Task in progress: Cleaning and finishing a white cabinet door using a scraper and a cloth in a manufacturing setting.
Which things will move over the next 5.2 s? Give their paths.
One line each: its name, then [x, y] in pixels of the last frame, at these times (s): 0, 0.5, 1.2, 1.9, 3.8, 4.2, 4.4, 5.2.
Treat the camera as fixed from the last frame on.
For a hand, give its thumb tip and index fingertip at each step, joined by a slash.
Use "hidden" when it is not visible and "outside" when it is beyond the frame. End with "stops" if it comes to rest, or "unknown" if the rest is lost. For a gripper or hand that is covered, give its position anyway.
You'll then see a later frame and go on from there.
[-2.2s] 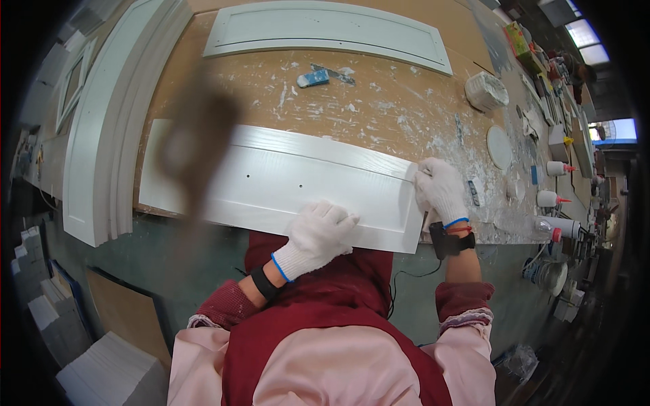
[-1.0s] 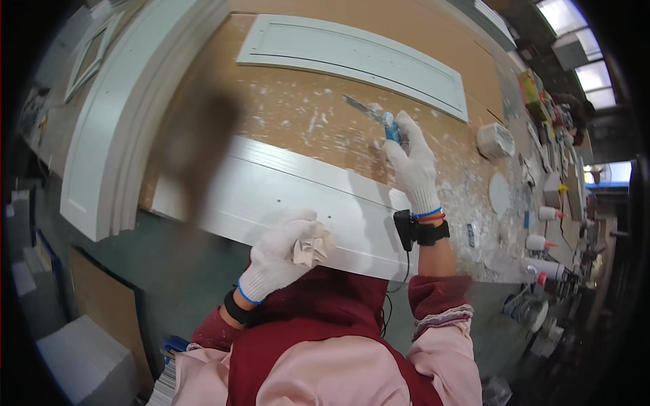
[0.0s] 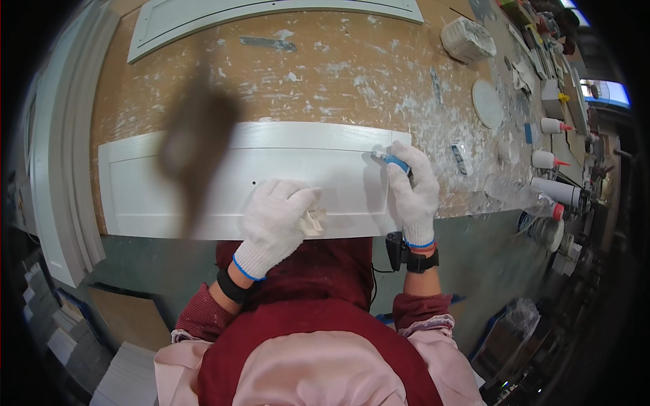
cream cloth: [312, 220] [312, 221] [314, 220] [306, 212] [367, 145] [358, 147] [380, 143] [366, 85]
small blue glue bottle: [395, 162] [391, 163] [407, 162] [408, 113] stops
left hand: [314, 212]/[312, 194] [315, 213]/[312, 195] [315, 213]/[312, 195] [310, 212]/[308, 186] [223, 154]/[219, 116] [222, 152]/[218, 118] [225, 150]/[221, 117] [215, 145]/[209, 112]
right hand: [390, 168]/[395, 147] [385, 169]/[391, 147] [400, 166]/[405, 148] [418, 128]/[433, 107] [367, 142]/[369, 137] [357, 143]/[362, 137] [372, 139]/[376, 136] [363, 81]/[371, 68]

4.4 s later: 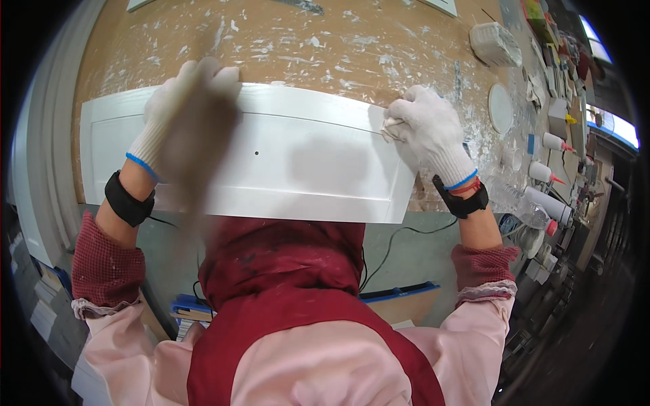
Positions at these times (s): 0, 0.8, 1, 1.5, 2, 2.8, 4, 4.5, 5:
white cabinet door: [259, 153] [256, 143] [253, 143] [228, 142] [234, 141] [262, 212] hidden hidden hidden
cream cloth: [392, 127] [391, 67] [410, 47] stops
left hand: [224, 113]/[224, 76] [212, 107]/[210, 70] [171, 128]/[162, 91] [127, 187]/[131, 203] [133, 191]/[142, 193] [115, 277]/[110, 243] unknown
right hand: [387, 122]/[391, 119] [393, 61]/[401, 49] [433, 57]/[453, 26] [328, 235]/[318, 229] [348, 198]/[327, 203] [384, 263]/[382, 250] [298, 200]/[283, 188] [315, 188]/[303, 182] [335, 191]/[323, 185]

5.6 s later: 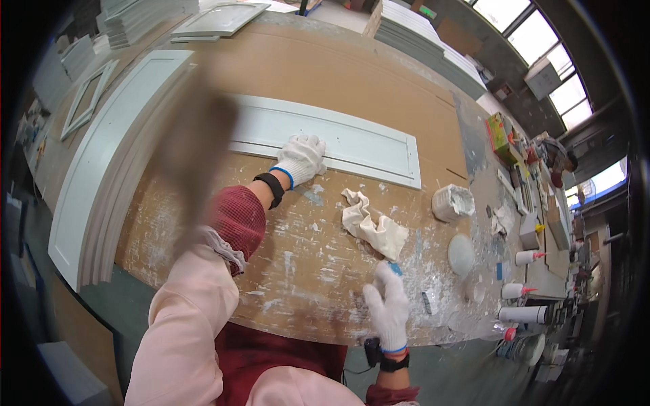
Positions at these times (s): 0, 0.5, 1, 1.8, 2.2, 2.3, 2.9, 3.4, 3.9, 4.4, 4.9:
white cabinet door with groove: [310, 132] [304, 142] [277, 155] [270, 163] [257, 182] [264, 201] [270, 297] [271, 292] [271, 289] [259, 286] [274, 288]
metal scraper blade: [312, 196] [312, 196] [312, 196] [312, 196] [312, 196] [312, 196] [312, 196] [302, 181] [299, 183] [397, 312] [381, 325]
left hand: [318, 168]/[314, 149] [307, 179]/[297, 162] [273, 210]/[267, 190] [167, 217]/[155, 222] [144, 233]/[139, 240] [141, 238]/[139, 245] [153, 251]/[143, 248] [292, 346]/[302, 325] [299, 339]/[306, 326] [258, 336]/[270, 313] [295, 338]/[316, 318]
right hand: [365, 287]/[376, 268] [327, 280]/[338, 256] [312, 176]/[309, 184] [368, 139]/[382, 146] [400, 138]/[402, 158] [427, 169]/[424, 185] [385, 339]/[390, 342] [312, 206]/[321, 184] [305, 193]/[313, 191] [400, 321]/[398, 317] [384, 330]/[380, 319]

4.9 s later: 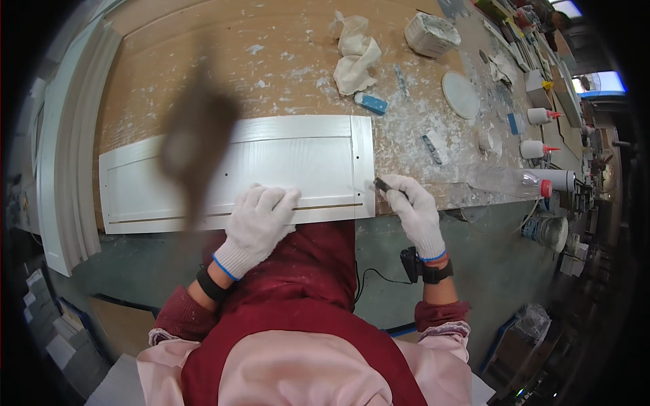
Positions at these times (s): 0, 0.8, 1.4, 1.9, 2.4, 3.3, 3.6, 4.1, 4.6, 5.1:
white cabinet door with groove: [244, 173] [240, 181] [242, 180] [240, 180] [239, 181] [233, 180] [236, 177] [249, 168] [244, 164] [223, 167]
metal scraper blade: [382, 186] [354, 129] [351, 137] [343, 135] [317, 131] [350, 217] [363, 174] [364, 198] hidden hidden
left hand: [284, 227]/[295, 192] [297, 225]/[312, 201] [301, 228]/[314, 201] [300, 230]/[312, 202] [300, 231]/[312, 201] [255, 239]/[251, 203] [258, 237]/[253, 201] [287, 224]/[289, 188] [153, 209]/[136, 194] [133, 222]/[125, 212]
right hand: [388, 194]/[381, 180] [368, 139]/[363, 124] [368, 145]/[361, 136] [361, 144]/[352, 135] [328, 143]/[328, 134] [367, 222]/[363, 215] [379, 189]/[372, 177] [365, 212]/[368, 198] [266, 216]/[269, 213] [184, 230]/[184, 230]

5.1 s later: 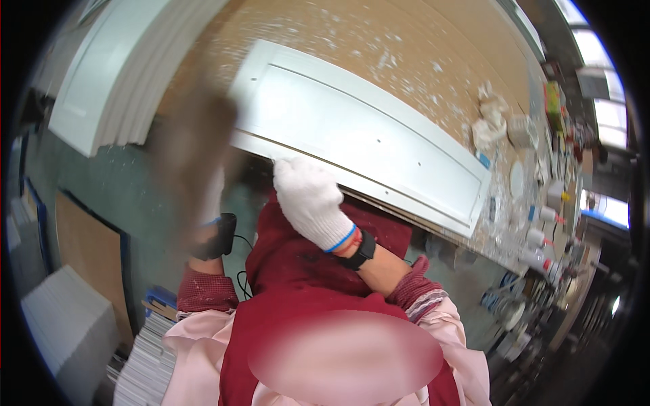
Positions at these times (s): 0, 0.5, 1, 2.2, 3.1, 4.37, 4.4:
white cabinet door with groove: [381, 145] [354, 129] [353, 117] [359, 133] [353, 131] [329, 114] [328, 114]
left hand: [220, 135]/[210, 117] [214, 145]/[212, 132] [288, 164]/[282, 173] [279, 159]/[277, 181] [282, 158]/[271, 138] [229, 118]/[230, 126] [229, 119]/[231, 125]
right hand: [290, 177]/[292, 179] [248, 164]/[253, 159] [243, 150]/[241, 143] [331, 59]/[340, 61] [446, 152]/[450, 147] [362, 183]/[354, 167] [348, 178]/[340, 161]

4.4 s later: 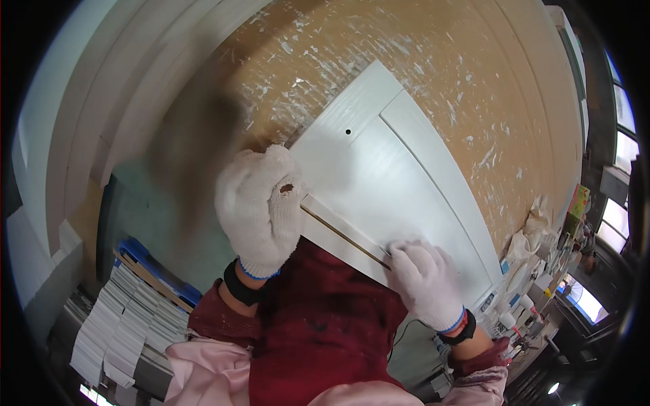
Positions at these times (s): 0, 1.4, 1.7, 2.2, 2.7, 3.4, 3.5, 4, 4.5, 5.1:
white cabinet door with groove: [416, 216] [416, 217] [408, 246] [417, 244] [426, 247] [396, 252] [394, 253] [394, 254] [384, 257] [362, 258]
metal scraper blade: hidden hidden [447, 273] [481, 287] [461, 291] [429, 310] [429, 310] [453, 308] [475, 305] hidden
left hand: [292, 179]/[288, 179] [280, 190]/[280, 178] [226, 170]/[218, 143] [366, 289]/[401, 273] [359, 281]/[401, 262] [339, 291]/[358, 253] [338, 291]/[356, 253] [337, 293]/[359, 256] [325, 291]/[343, 251] [300, 274]/[303, 216]
right hand: [395, 272]/[395, 254] [442, 290]/[450, 276] [441, 285]/[453, 270] [476, 289]/[474, 291] [454, 301]/[460, 289] [428, 322]/[431, 311] [427, 322]/[431, 314] [449, 303]/[455, 293] [467, 311]/[477, 301] [457, 324]/[466, 315]

